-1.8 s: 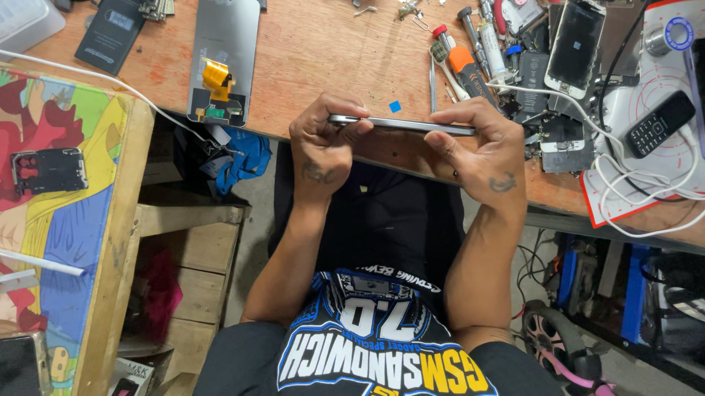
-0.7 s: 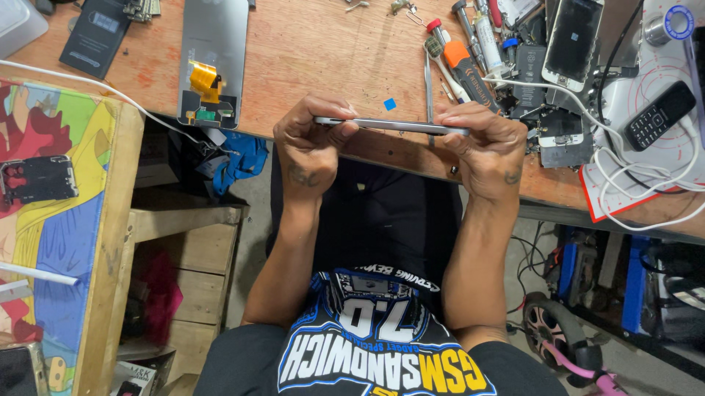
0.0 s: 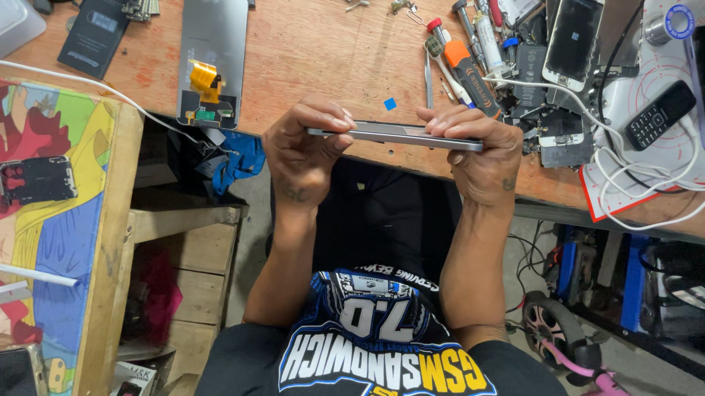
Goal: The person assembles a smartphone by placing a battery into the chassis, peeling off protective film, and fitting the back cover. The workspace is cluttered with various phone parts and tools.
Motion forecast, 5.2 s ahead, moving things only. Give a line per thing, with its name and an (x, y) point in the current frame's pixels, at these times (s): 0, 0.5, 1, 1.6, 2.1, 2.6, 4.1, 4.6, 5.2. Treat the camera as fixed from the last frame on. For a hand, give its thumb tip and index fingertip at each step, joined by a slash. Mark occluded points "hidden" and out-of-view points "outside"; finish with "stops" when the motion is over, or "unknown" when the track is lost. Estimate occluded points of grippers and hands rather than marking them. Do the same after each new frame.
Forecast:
smartphone chassis with battery: (394, 135) (403, 100) (407, 92) (401, 102) (376, 90) (370, 94) (379, 120) (385, 121) (391, 119)
left hand: (355, 137)/(341, 128) (338, 93)/(326, 67) (362, 134)/(358, 100) (350, 114)/(342, 93) (317, 100)/(313, 84) (314, 97)/(311, 86) (369, 121)/(356, 100) (369, 111)/(359, 102) (363, 111)/(359, 102)
right hand: (444, 151)/(448, 133) (471, 96)/(457, 82) (491, 86)/(464, 65) (503, 92)/(453, 80) (445, 108)/(448, 74) (450, 93)/(452, 80) (397, 115)/(399, 100) (407, 121)/(421, 92) (422, 124)/(437, 96)

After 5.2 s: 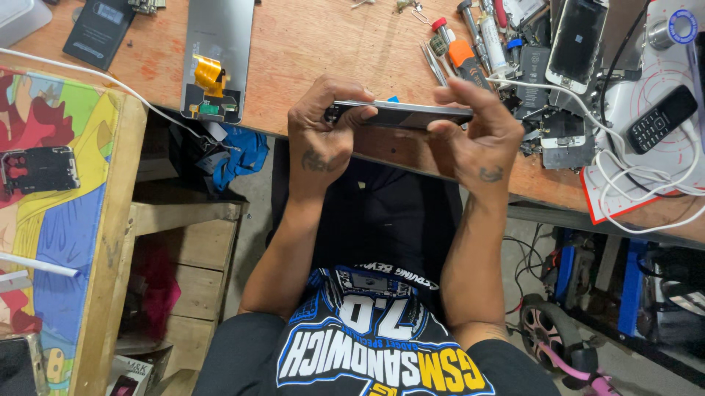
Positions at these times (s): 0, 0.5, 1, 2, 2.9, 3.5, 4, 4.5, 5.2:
smartphone chassis with battery: (399, 116) (399, 113) (385, 113) (405, 119) (385, 109) (378, 114) (381, 126) (390, 127) (397, 104)
left hand: (371, 107)/(367, 98) (374, 103)/(366, 96) (420, 131)/(428, 99) (415, 122)/(409, 107) (367, 102)/(365, 88) (375, 127)/(363, 86) (383, 125)/(374, 117) (355, 122)/(347, 113) (316, 117)/(335, 110)
right hand: (430, 121)/(446, 93) (452, 116)/(465, 102) (439, 124)/(458, 101) (413, 124)/(432, 104) (412, 116)/(431, 92) (405, 124)/(421, 110) (395, 133)/(407, 106) (409, 126)/(425, 107) (441, 108)/(463, 72)

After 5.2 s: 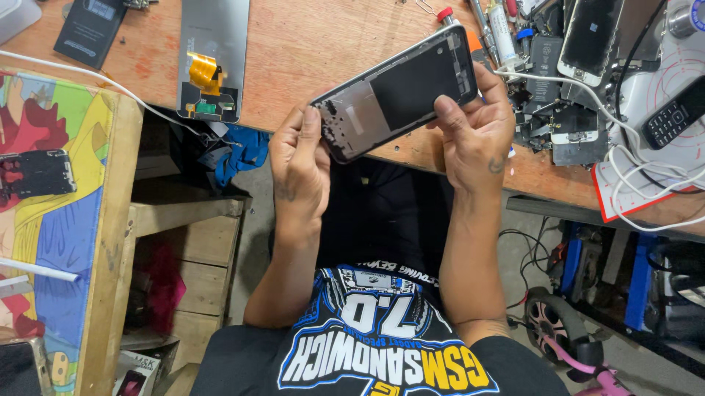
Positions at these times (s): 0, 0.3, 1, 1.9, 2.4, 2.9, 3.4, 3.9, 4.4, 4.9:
smartphone chassis with battery: (394, 95) (407, 92) (398, 101) (391, 137) (386, 138) (386, 137) (396, 109) (398, 101) (390, 108) (386, 94)
left hand: (311, 110)/(331, 102) (325, 119)/(346, 130) (378, 111)/(328, 46) (375, 116)/(368, 97) (355, 111)/(361, 106) (357, 110)/(360, 96) (347, 99)/(349, 106) (391, 134)/(368, 86) (384, 123)/(369, 81) (367, 105)/(353, 76)
right hand: (439, 98)/(462, 60) (468, 86)/(463, 71) (433, 127)/(437, 112) (410, 133)/(421, 111) (404, 136)/(425, 121) (411, 132)/(432, 110) (436, 108)/(436, 101) (429, 109)/(431, 84) (400, 162)/(398, 95) (383, 152)/(416, 80)

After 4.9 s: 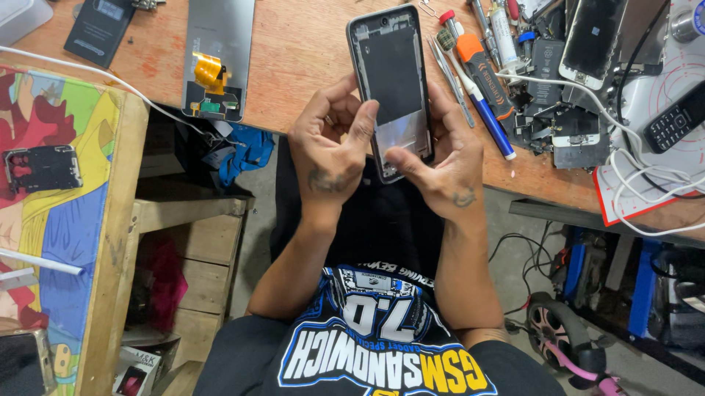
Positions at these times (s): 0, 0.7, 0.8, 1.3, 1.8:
smartphone chassis with battery: (392, 95) (413, 69) (412, 74) (419, 56) (332, 115)
left hand: (373, 105)/(359, 77) (380, 111)/(374, 76) (386, 125)/(381, 89) (390, 128)/(380, 92) (319, 185)/(299, 156)
right hand: (388, 153)/(422, 81) (432, 121)/(448, 81) (433, 122)/(450, 82) (423, 127)/(425, 86) (349, 172)/(344, 130)

